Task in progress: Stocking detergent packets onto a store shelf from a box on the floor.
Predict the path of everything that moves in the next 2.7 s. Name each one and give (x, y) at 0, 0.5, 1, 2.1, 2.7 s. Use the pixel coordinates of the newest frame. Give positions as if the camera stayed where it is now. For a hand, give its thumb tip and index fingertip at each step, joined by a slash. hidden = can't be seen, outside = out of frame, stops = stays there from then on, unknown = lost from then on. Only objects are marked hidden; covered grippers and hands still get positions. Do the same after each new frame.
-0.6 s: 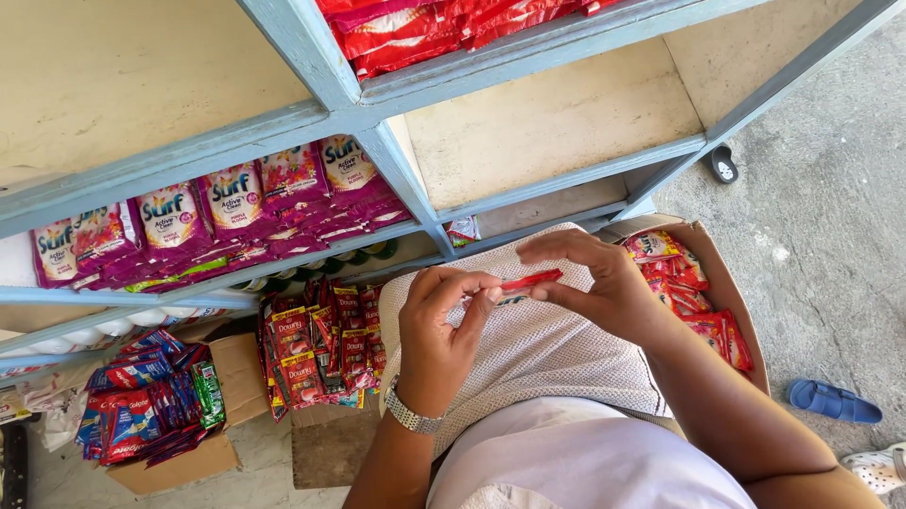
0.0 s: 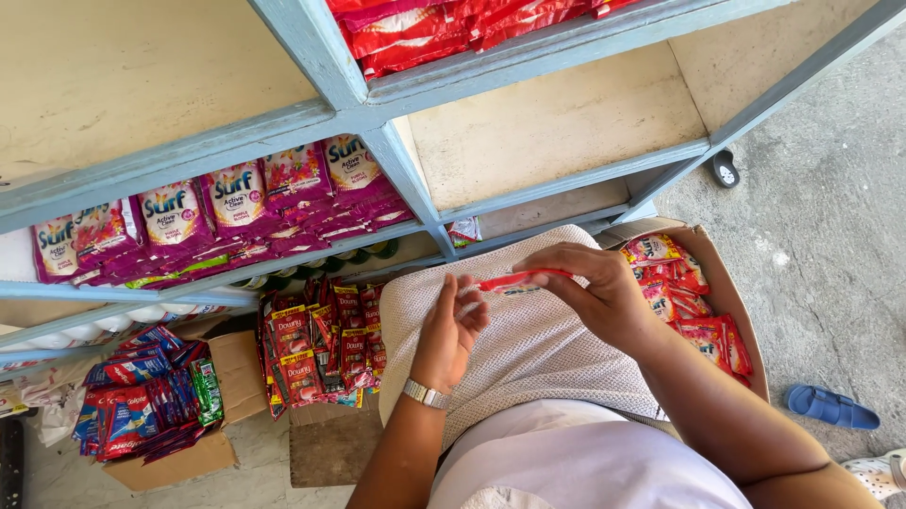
red Surf detergent sachet strip: (521, 281) (492, 323) (504, 303) (497, 298) (473, 290)
left hand: (451, 281)/(475, 283) (435, 260)/(446, 249) (481, 299)/(488, 269) (495, 297)/(492, 289) (478, 296)/(466, 283)
right hand: (535, 282)/(526, 269) (538, 384)/(517, 374) (535, 338)/(517, 319) (523, 292)/(518, 262) (509, 312)/(518, 302)

